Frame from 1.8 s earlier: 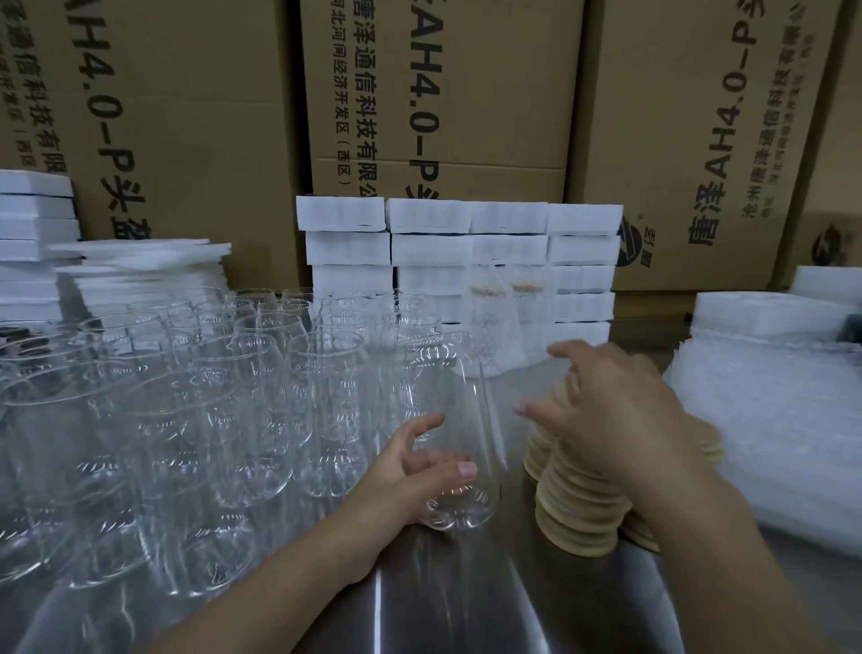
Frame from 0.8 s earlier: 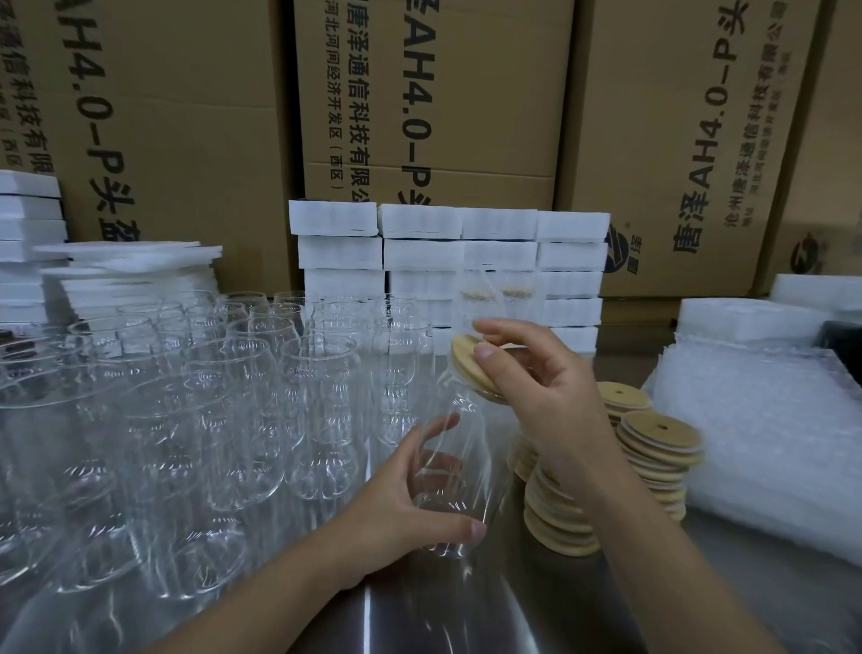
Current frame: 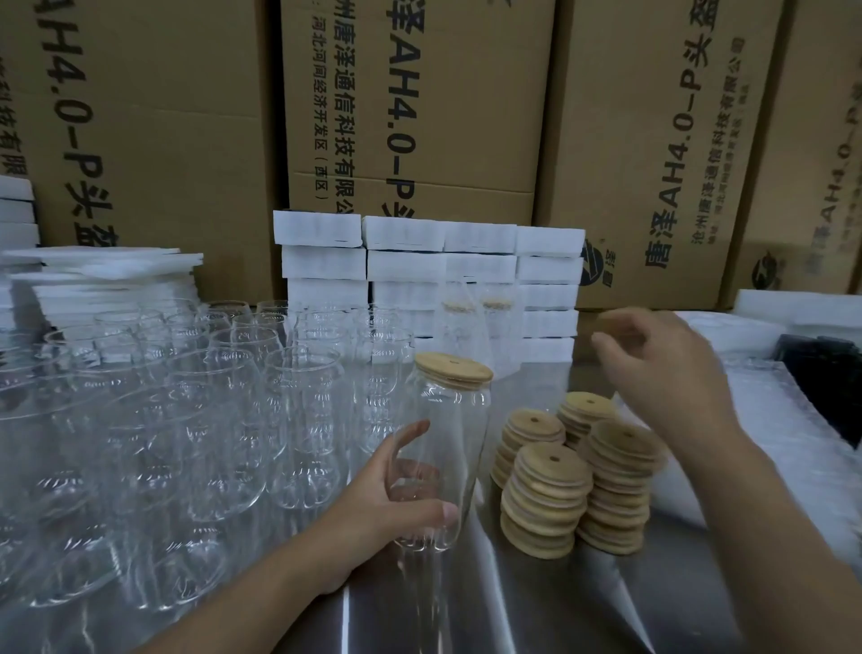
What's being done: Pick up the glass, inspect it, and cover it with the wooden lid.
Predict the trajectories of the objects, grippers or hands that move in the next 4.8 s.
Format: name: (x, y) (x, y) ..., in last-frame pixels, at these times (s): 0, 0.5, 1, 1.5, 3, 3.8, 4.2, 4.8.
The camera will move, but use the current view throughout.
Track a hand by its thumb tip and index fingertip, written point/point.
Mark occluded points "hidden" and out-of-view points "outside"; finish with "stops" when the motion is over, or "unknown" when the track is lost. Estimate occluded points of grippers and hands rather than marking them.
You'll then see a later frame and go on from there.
clear drinking glass: (442, 456) (434, 442) (383, 391) (371, 384) (398, 407) (413, 398) (451, 384) (431, 401)
round wooden lid: (453, 368) (442, 351) (381, 313) (368, 304) (394, 324) (420, 323) (473, 296) (449, 294)
bubble wrap bag: (754, 425) (682, 398) (480, 375) (454, 482) (434, 475) (420, 494) (427, 508) (421, 489)
left hand: (456, 524)/(437, 421) (459, 507)/(420, 403) (432, 468)/(360, 363) (420, 455)/(345, 354) (450, 482)/(380, 380) (424, 472)/(386, 370) (381, 491)/(404, 391) (397, 468)/(407, 475)
right hand: (601, 328)/(602, 314) (686, 337)/(685, 352) (439, 409)/(422, 406) (365, 546)/(367, 494) (419, 383)/(416, 401) (374, 447)/(410, 358) (407, 395)/(461, 339) (414, 405)/(417, 364)

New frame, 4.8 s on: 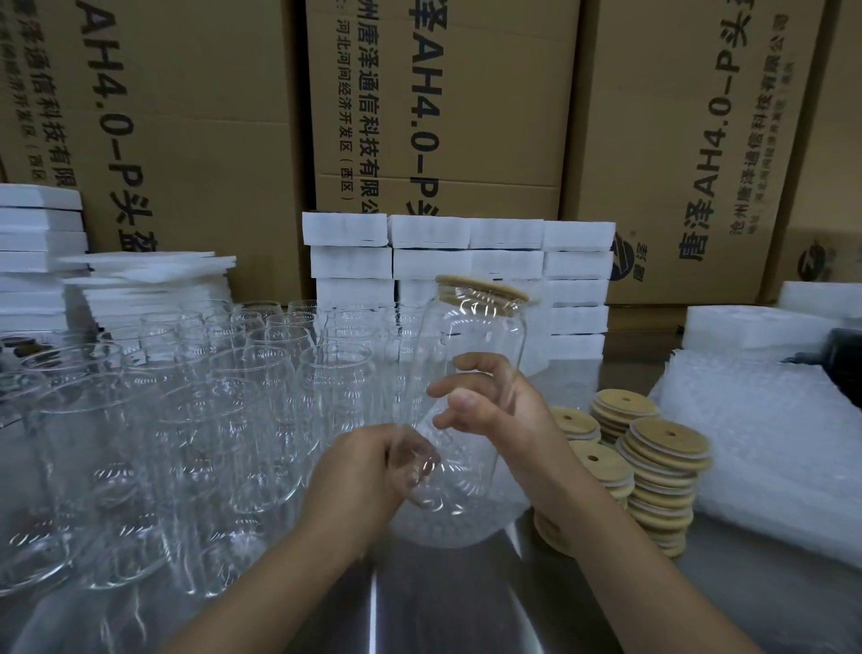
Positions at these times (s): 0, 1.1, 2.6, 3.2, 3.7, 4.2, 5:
clear drinking glass: (465, 398) (518, 354) (492, 376) (481, 382) (449, 387) (395, 387) (482, 376)
round wooden lid: (482, 290) (573, 265) (531, 286) (528, 287) (475, 301) (354, 313) (512, 280)
bubble wrap bag: (458, 485) (484, 445) (458, 446) (454, 453) (459, 481) (444, 488) (476, 390)
left hand: (429, 465)/(440, 471) (504, 532)/(426, 366) (403, 417)/(415, 374) (491, 495)/(416, 352) (485, 476)/(387, 344) (425, 421)/(346, 334) (492, 495)/(447, 396)
right hand: (449, 401)/(449, 361) (510, 357)/(509, 322) (454, 386)/(492, 329) (455, 380)/(489, 337) (431, 420)/(454, 345) (408, 469)/(435, 336) (460, 400)/(483, 329)

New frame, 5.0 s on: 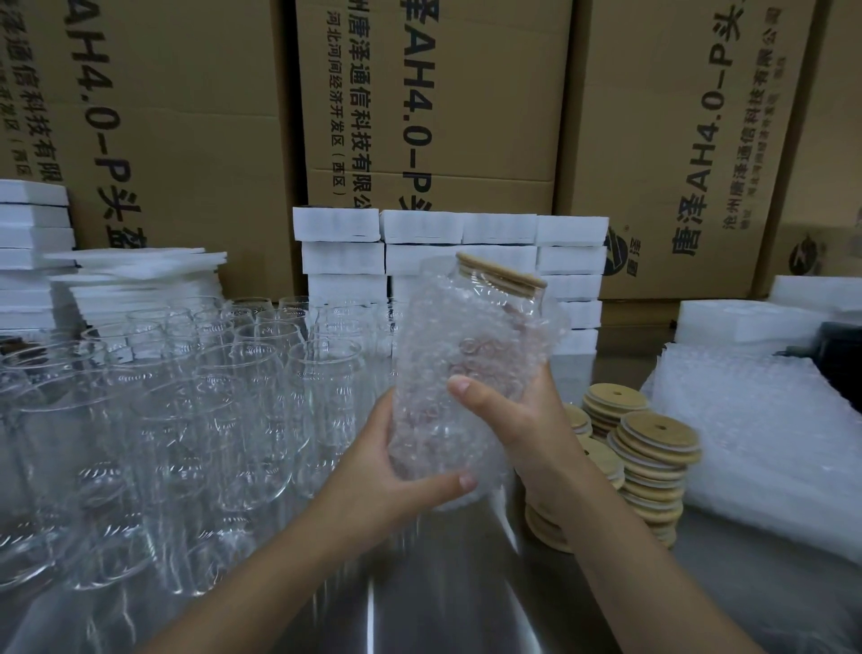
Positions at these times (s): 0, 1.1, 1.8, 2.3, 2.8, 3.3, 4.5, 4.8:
clear drinking glass: (471, 371) (453, 422) (490, 311) (514, 354) (517, 353) (514, 350) stops
round wooden lid: (501, 274) (468, 334) (483, 255) (507, 307) (517, 303) hidden (509, 304) (509, 304)
bubble wrap bag: (465, 384) (456, 401) (483, 298) (511, 348) (515, 345) (513, 344) stops
clear drinking glass: (326, 419) (326, 419) (326, 419) (326, 419) (326, 419) (326, 419) (416, 389) (426, 393)
left hand: (481, 490)/(437, 391) (476, 487)/(432, 392) (476, 483)/(422, 401) (474, 487)/(460, 427) (473, 489)/(478, 478) (469, 498)/(472, 500) (438, 489)/(449, 494) (433, 474)/(385, 402)
right hand: (448, 394)/(472, 323) (430, 395)/(469, 313) (458, 276)/(501, 255) (501, 324)/(525, 310) (537, 355)/(528, 313) (512, 308)/(508, 305) (402, 432)/(450, 428) (400, 435)/(441, 410)

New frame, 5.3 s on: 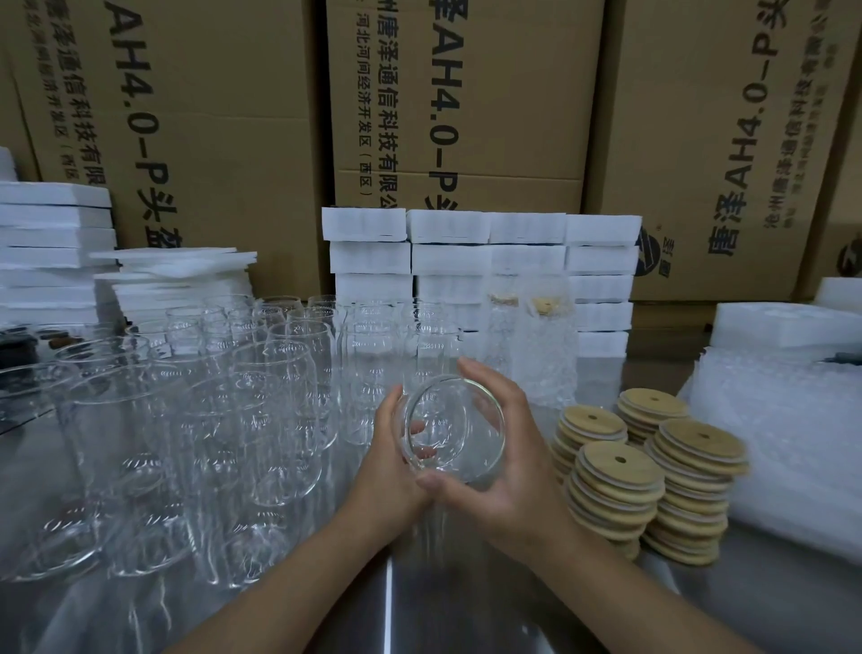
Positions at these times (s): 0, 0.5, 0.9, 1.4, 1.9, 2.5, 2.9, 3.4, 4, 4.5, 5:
clear drinking glass: (448, 423) (453, 427) (460, 428) (458, 430) (454, 409) (443, 407) (433, 414) (436, 419) (462, 430) stops
left hand: (466, 464)/(409, 412) (451, 465)/(408, 379) (458, 472)/(416, 383) (477, 482)/(414, 378) (477, 479)/(417, 385) (477, 471)/(408, 387) (458, 441)/(452, 417) (386, 391)/(464, 437) (417, 388)/(507, 438) (422, 394)/(503, 444) (422, 398)/(504, 443)
right hand: (414, 468)/(457, 363) (414, 459)/(457, 377) (440, 425)/(486, 387) (489, 383)/(493, 385) (505, 381)/(480, 360) (453, 414)/(462, 348) (459, 415)/(462, 361) (421, 450)/(438, 362) (427, 441)/(454, 377) (443, 414)/(457, 380) (465, 401)/(465, 386)

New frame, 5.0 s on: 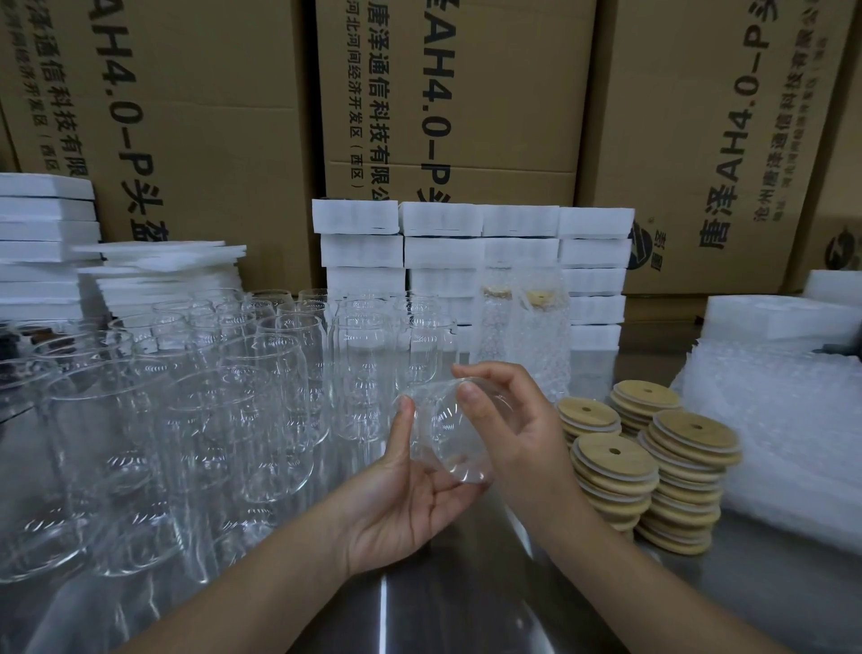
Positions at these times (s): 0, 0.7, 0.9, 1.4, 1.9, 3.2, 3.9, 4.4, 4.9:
clear drinking glass: (455, 427) (455, 430) (463, 426) (447, 402) (480, 394) (499, 402) (479, 414) (445, 421) (444, 422)
left hand: (415, 391)/(499, 436) (415, 396)/(490, 442) (414, 399)/(472, 413) (487, 452)/(422, 365) (480, 445)/(447, 369) (474, 444)/(465, 376) (469, 444)/(461, 384) (484, 476)/(436, 389) (476, 470)/(432, 390)
right hand: (459, 393)/(459, 379) (498, 368)/(464, 380) (512, 358)/(512, 392) (451, 389)/(479, 325) (487, 352)/(513, 318) (505, 352)/(518, 325) (457, 382)/(497, 329) (494, 352)/(491, 326) (557, 403)/(579, 388)

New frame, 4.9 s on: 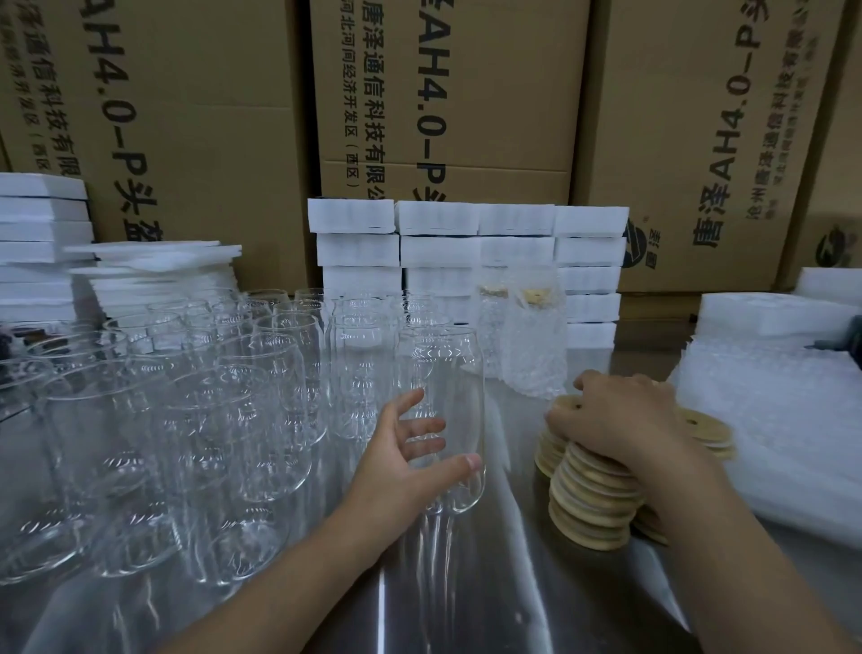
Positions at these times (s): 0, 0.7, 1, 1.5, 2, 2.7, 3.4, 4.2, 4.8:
clear drinking glass: (442, 419) (457, 425) (460, 430) (460, 434) (455, 433) (462, 440) (450, 429) (438, 413) (392, 373)
round wooden lid: (576, 409) (520, 319) (477, 347) (477, 348) (473, 354) (478, 355) (457, 342) (444, 328) (385, 298)
bubble wrap bag: (778, 414) (778, 414) (778, 414) (778, 414) (778, 414) (784, 433) (768, 428) (703, 389) (499, 413)
left hand: (474, 467)/(429, 389) (487, 490)/(438, 386) (488, 495)/(442, 393) (489, 494)/(440, 392) (486, 497)/(442, 398) (486, 498)/(444, 399) (478, 483)/(431, 389) (474, 464)/(412, 370) (453, 430)/(368, 344)
right hand: (554, 401)/(575, 385) (502, 342)/(529, 316) (477, 360)/(490, 351) (498, 359)/(463, 332) (480, 366)/(440, 345) (750, 441)/(765, 415) (649, 364)/(687, 390) (619, 276)/(610, 260) (433, 423)/(426, 417)

